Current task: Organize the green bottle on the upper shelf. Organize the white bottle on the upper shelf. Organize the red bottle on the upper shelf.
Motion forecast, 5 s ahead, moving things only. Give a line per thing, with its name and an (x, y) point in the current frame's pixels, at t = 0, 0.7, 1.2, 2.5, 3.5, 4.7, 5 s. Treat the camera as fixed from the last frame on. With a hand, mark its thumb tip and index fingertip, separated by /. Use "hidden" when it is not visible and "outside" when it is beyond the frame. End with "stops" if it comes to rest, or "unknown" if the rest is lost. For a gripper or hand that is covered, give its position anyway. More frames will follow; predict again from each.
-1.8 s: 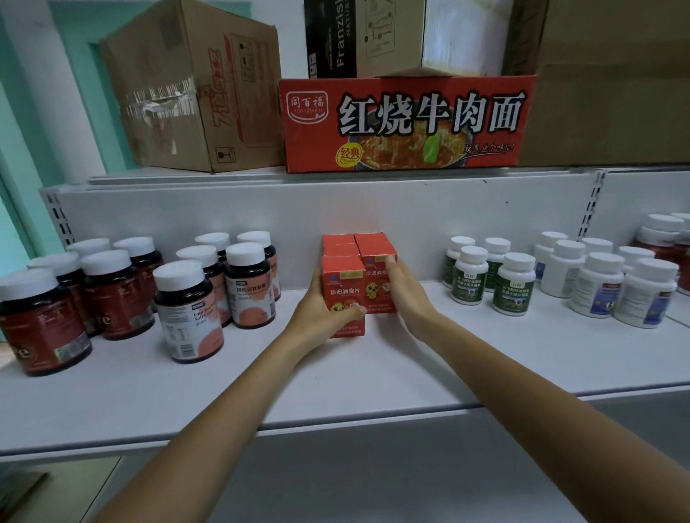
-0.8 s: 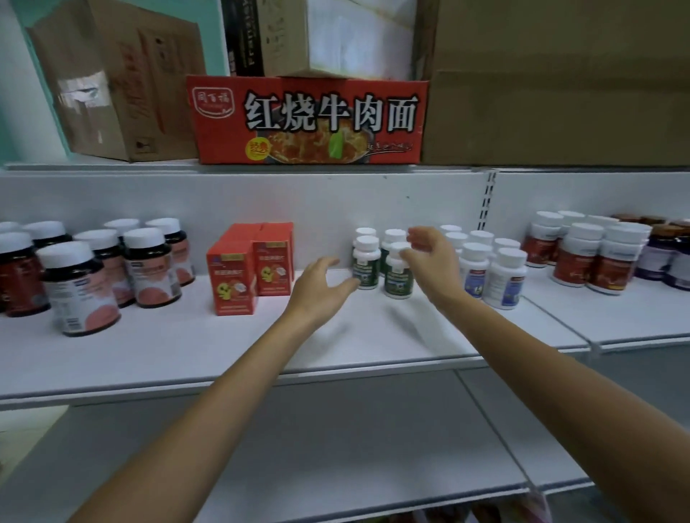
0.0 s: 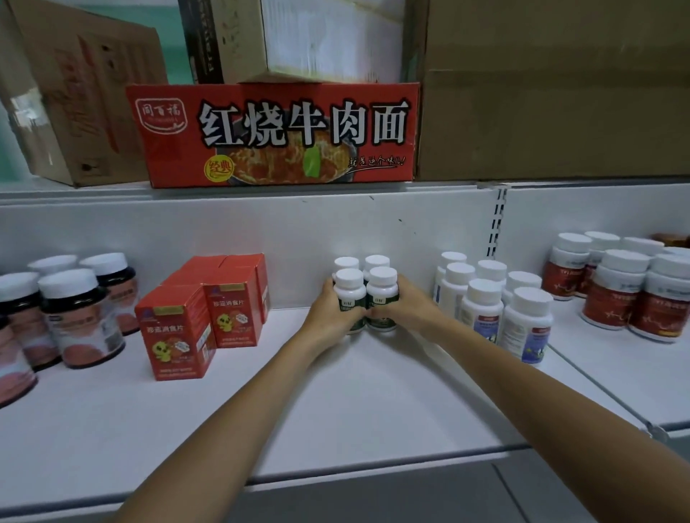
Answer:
left hand: (361, 310)/(347, 278) (356, 304)/(314, 273) (512, 339)/(436, 281) (536, 335)/(458, 270) (498, 330)/(466, 275) outside/(642, 293) outside/(621, 292)
right hand: (359, 316)/(370, 281) (384, 310)/(401, 274) (499, 272)/(509, 221) (515, 263)/(495, 269) (498, 262)/(472, 276) outside outside

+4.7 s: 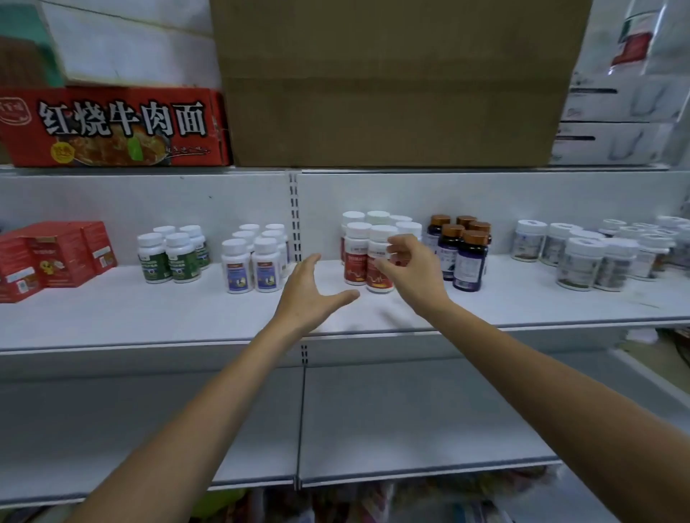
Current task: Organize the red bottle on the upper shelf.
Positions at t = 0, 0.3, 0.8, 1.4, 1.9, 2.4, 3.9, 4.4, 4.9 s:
red-label bottles: (375, 250) (375, 250) (375, 249) (373, 252) (369, 256) (365, 257) (363, 250) stops
left hand: (357, 290)/(320, 249) (383, 284)/(336, 252) (380, 264)/(355, 232) (358, 224)/(360, 228) (357, 221)/(358, 232) (355, 218)/(357, 224) (378, 260)/(344, 223) (373, 283)/(339, 226) (361, 239)/(326, 220)
right hand: (377, 259)/(386, 240) (397, 261)/(419, 245) (383, 244)/(393, 234) (409, 221)/(393, 229) (401, 224)/(380, 234) (393, 223)/(363, 233) (389, 221)/(361, 228) stops

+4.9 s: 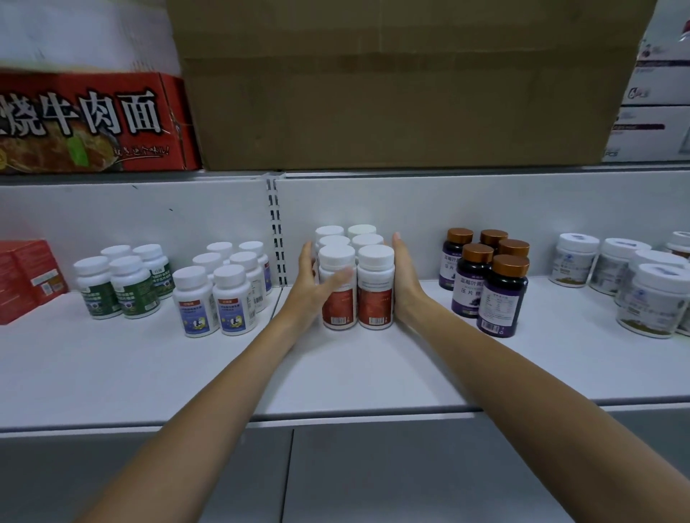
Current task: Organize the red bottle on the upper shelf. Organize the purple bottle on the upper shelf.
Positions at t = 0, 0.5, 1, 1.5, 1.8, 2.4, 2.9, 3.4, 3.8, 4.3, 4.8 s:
left hand: (353, 267)/(311, 239) (334, 238)/(341, 245) (373, 295)/(317, 262) (369, 295)/(330, 257) (367, 293)/(334, 258) (389, 238)/(331, 200) (540, 314)/(453, 264) (518, 308)/(472, 256) (503, 299)/(474, 250) (508, 298)/(475, 252) (504, 291)/(472, 250)
right hand: (393, 235)/(355, 248) (390, 236)/(355, 249) (389, 242)/(360, 251) (378, 242)/(345, 252) (383, 244)/(349, 255) (432, 189)/(432, 182) (544, 249)/(547, 220) (525, 240)/(501, 252) (516, 231)/(478, 247) (519, 234)/(481, 250) (487, 262)/(487, 245)

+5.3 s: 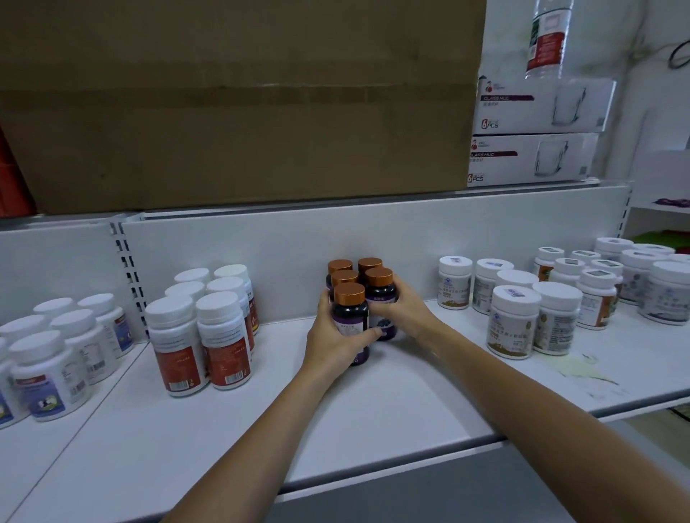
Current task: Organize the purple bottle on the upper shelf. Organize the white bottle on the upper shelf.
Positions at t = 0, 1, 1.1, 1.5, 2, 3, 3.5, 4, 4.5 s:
white jars with tan labels: (511, 305) (511, 305) (511, 305) (511, 305) (501, 306) (474, 294) (484, 295) (474, 296) (471, 295)
left hand: (382, 331)/(349, 287) (378, 317)/(315, 275) (374, 316)/(316, 279) (376, 284)/(307, 278) (561, 329)/(510, 285) (463, 304)/(436, 287) (529, 310)/(475, 286) (521, 320)/(457, 270) (500, 315)/(438, 269)
right hand: (359, 309)/(363, 278) (366, 300)/(392, 258) (373, 295)/(397, 255) (399, 281)/(410, 231) (549, 263)/(544, 234) (524, 273)/(519, 257) (517, 270)/(508, 269) (495, 253)/(482, 260) (516, 255)/(504, 261)

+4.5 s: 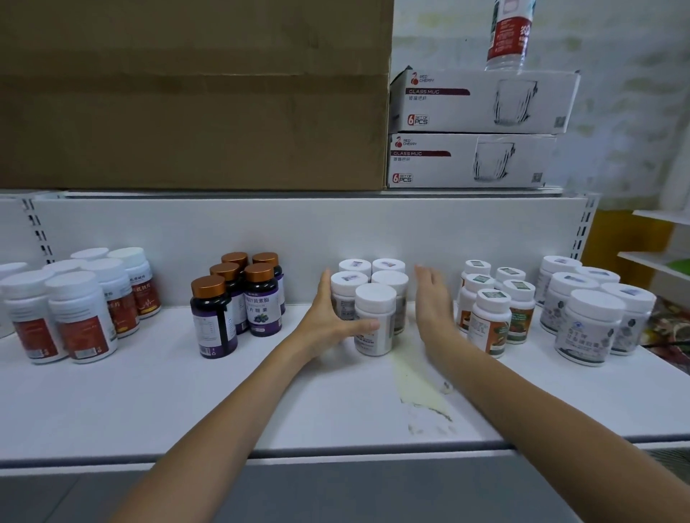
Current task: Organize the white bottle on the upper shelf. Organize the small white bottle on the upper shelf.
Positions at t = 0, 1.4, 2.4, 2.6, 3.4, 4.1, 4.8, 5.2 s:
small white bottles with orange labels: (495, 306) (495, 306) (495, 306) (492, 308) (474, 301) (459, 298) stops
left hand: (377, 328)/(337, 272) (332, 325)/(306, 270) (515, 320)/(448, 270) (516, 327)/(449, 275) (485, 317)/(461, 275) (494, 311)/(457, 275) (498, 317)/(458, 277) (481, 310)/(435, 263)
right hand: (414, 265)/(414, 271) (393, 240)/(407, 231) (507, 264)/(519, 247) (504, 257)/(510, 255) (488, 266)/(474, 263) (475, 255)/(475, 262) (465, 266)/(466, 265) (474, 253)/(481, 250)

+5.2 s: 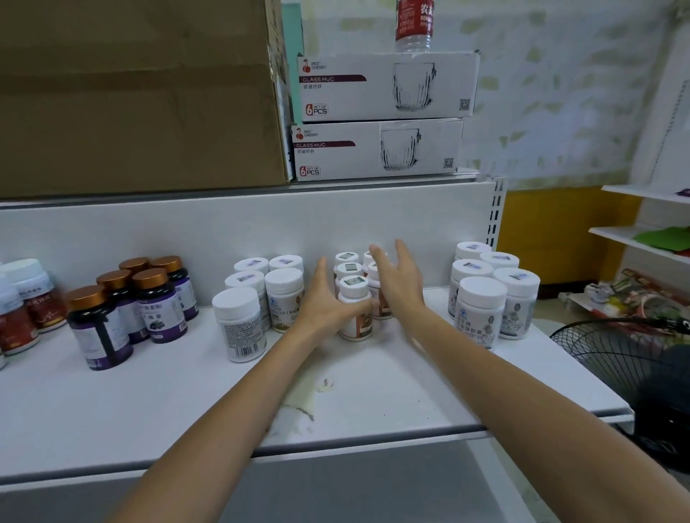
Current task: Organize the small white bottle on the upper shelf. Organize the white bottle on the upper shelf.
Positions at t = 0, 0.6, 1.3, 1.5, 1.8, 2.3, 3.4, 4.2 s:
wide white jars with grey labels: (492, 293) (492, 293) (466, 285) stops
left hand: (375, 303)/(337, 258) (502, 302)/(446, 241) (454, 289)/(420, 269) (448, 283)/(414, 265) (455, 287)/(437, 271) (474, 277)/(464, 255) (494, 313)/(450, 280) (503, 280)/(460, 256)
right hand: (372, 245)/(388, 241) (486, 204)/(489, 175) (500, 253)/(506, 241) (499, 254)/(491, 241) (494, 251)/(486, 247) (498, 251)/(484, 254) (480, 262)/(481, 255) (489, 249)/(491, 243)

